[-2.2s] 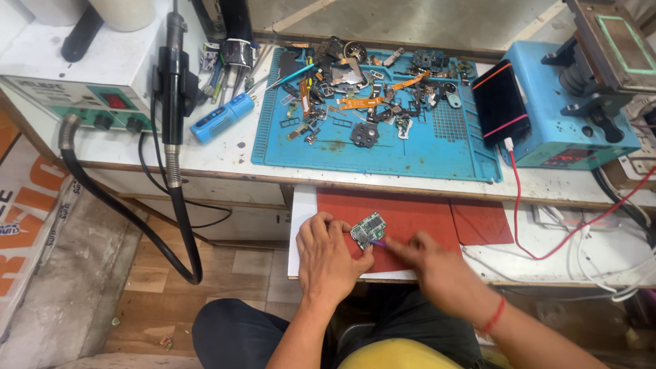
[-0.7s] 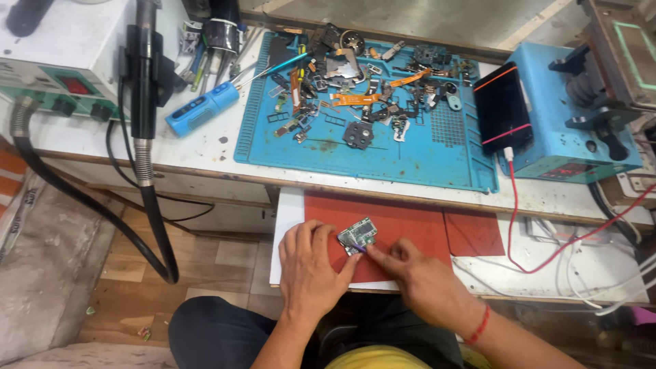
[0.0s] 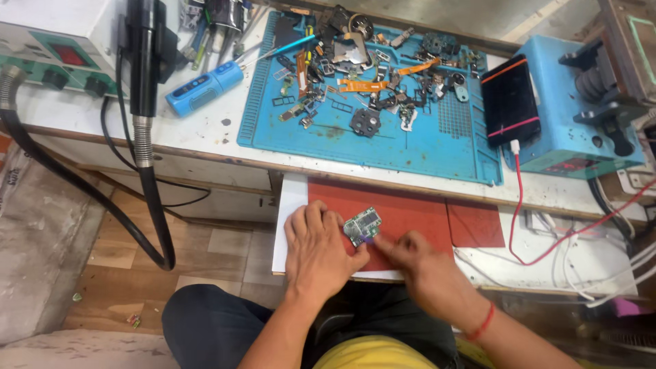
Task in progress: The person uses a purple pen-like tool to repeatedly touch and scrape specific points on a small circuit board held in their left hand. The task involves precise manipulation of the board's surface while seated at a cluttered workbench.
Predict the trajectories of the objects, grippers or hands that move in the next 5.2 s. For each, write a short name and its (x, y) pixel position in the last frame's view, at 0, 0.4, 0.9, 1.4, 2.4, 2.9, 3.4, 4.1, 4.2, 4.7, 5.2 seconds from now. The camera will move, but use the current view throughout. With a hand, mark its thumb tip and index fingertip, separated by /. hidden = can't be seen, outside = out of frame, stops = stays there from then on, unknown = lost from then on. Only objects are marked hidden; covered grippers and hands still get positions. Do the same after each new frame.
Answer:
small green circuit board: (362, 225) (347, 238) (346, 234) (348, 230) (345, 227) (345, 229) (346, 227) (349, 232) stops
purple toothbrush: (367, 239) (368, 226) (353, 242) (353, 240) (354, 221) (357, 216) (356, 225) (350, 243) (357, 222) (359, 220) (356, 237)
left hand: (362, 248)/(335, 224) (350, 258)/(322, 241) (347, 251)/(319, 231) (346, 251)/(322, 228) (342, 247)/(326, 225) (342, 247)/(325, 229) (345, 246)/(325, 225) (348, 250)/(327, 232) stops
right hand: (398, 260)/(375, 234) (404, 255)/(378, 226) (386, 262)/(357, 240) (387, 265)/(355, 232) (391, 254)/(365, 226) (395, 253)/(367, 220) (391, 255)/(364, 224) (383, 263)/(355, 237) (395, 248)/(371, 223) (395, 253)/(370, 222) (396, 264)/(364, 230)

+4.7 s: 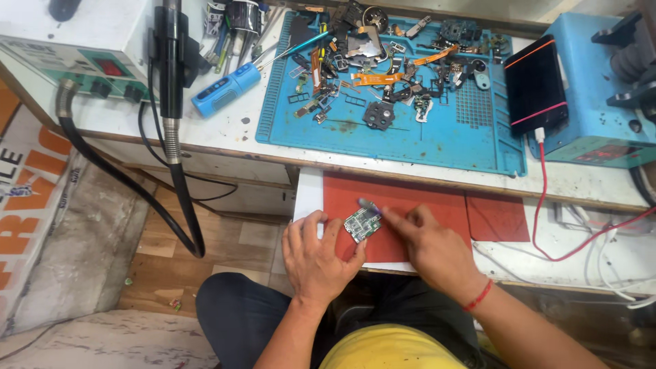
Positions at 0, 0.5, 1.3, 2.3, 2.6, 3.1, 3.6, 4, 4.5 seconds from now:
purple toothbrush: (376, 210) (373, 227) (382, 211) (375, 221) (365, 236) (373, 217) (367, 219) (366, 227) (374, 203)
left hand: (362, 240)/(340, 223) (363, 242)/(341, 221) (362, 242)/(341, 223) (358, 239)/(339, 219) (358, 239)/(339, 219) (357, 236)/(336, 219) (356, 233)/(331, 214) stops
right hand: (413, 244)/(387, 212) (413, 255)/(380, 220) (418, 244)/(395, 212) (419, 255)/(384, 215) (397, 254)/(369, 225) (406, 245)/(383, 216) (404, 248)/(377, 218) (405, 245)/(367, 217) (410, 236)/(385, 205)

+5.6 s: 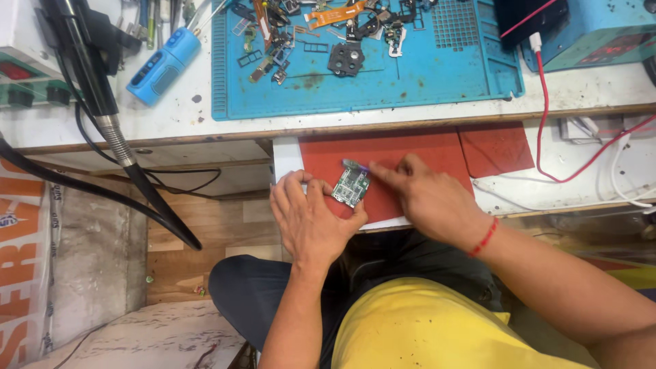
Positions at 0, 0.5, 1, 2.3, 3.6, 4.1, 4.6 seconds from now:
purple toothbrush: (364, 169) (365, 172) (363, 188) (361, 183) (365, 176) (364, 167) (350, 188)
left hand: (358, 205)/(327, 197) (359, 206)/(328, 196) (351, 204)/(326, 187) (345, 201)/(326, 185) stops
right hand: (405, 197)/(373, 166) (411, 202)/(377, 168) (408, 204)/(370, 176) (407, 202)/(367, 173) (412, 201)/(369, 169) (411, 190)/(374, 163) (395, 204)/(355, 183)

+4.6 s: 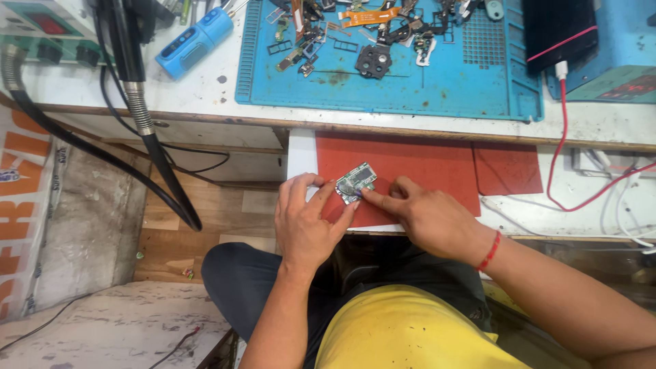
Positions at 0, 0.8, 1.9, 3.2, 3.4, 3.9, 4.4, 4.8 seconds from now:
small green circuit board: (356, 182) (354, 180) (354, 182) (355, 181) (357, 180) (354, 183) (342, 172) (342, 173)
purple toothbrush: (359, 191) (364, 188) (369, 199) (368, 178) (371, 185) (365, 170) (363, 191) (359, 163)
left hand: (353, 203)/(334, 183) (352, 203)/(332, 181) (353, 203)/(326, 172) (354, 204)/(330, 187) (355, 204)/(331, 181) (355, 202)/(331, 181) (356, 204)/(325, 175) (350, 201)/(326, 168)
right hand: (402, 213)/(364, 186) (411, 215)/(375, 187) (405, 213)/(365, 185) (410, 206)/(377, 176) (410, 213)/(377, 181) (402, 197)/(375, 172) (401, 209)/(374, 185) (400, 194)/(367, 164)

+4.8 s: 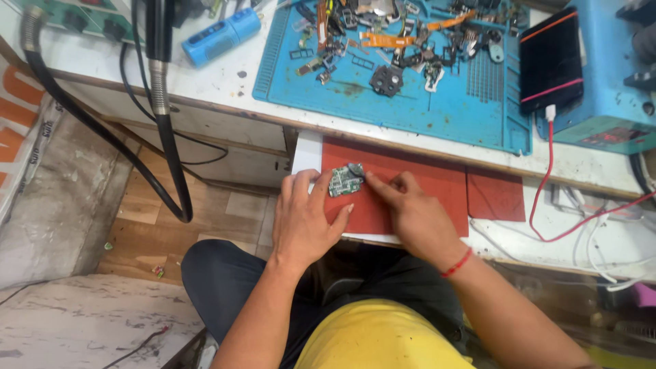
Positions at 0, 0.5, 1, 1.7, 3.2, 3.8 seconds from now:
small green circuit board: (345, 180) (351, 192) (351, 191) (350, 190) (350, 186) (345, 192)
purple toothbrush: (363, 174) (367, 179) (363, 192) (365, 180) (360, 188) (357, 201)
left hand: (349, 208)/(332, 174) (356, 209)/(331, 190) (354, 212)/(330, 193) (354, 209)/(328, 191) (349, 214)/(326, 185) (350, 209)/(333, 190)
right hand: (397, 209)/(370, 176) (402, 212)/(374, 180) (400, 221)/(371, 189) (398, 207)/(372, 179) (391, 215)/(366, 189) (390, 225)/(364, 197)

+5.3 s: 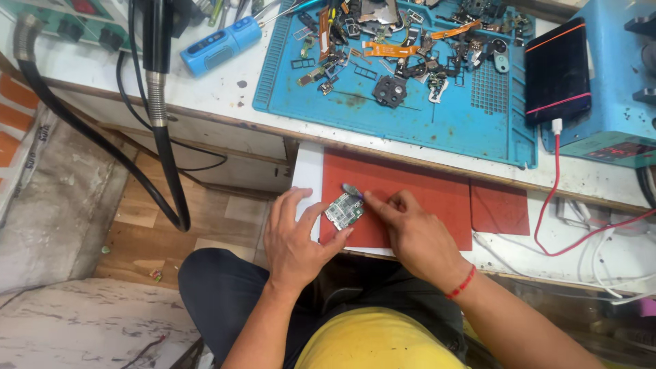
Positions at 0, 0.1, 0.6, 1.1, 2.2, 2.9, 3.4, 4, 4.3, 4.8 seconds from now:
purple toothbrush: (361, 196) (351, 212) (352, 214) (354, 206) (348, 214) (350, 216) (358, 200) (356, 210) (347, 233) (359, 242)
left hand: (347, 228)/(326, 204) (345, 225)/(322, 204) (343, 223)/(324, 203) (343, 231)/(323, 206) (342, 230)/(324, 203) (341, 229)/(324, 203) (342, 230)/(324, 205) (340, 230)/(318, 209) (367, 269)/(346, 235) (350, 254)/(368, 264)
right hand: (395, 228)/(369, 195) (387, 238)/(357, 208) (389, 239)/(359, 213) (391, 235)/(364, 208) (386, 243)/(355, 213) (388, 240)/(356, 212) (396, 235)/(368, 202) (396, 242)/(368, 212) (370, 254)/(369, 219) (371, 240)/(361, 218)

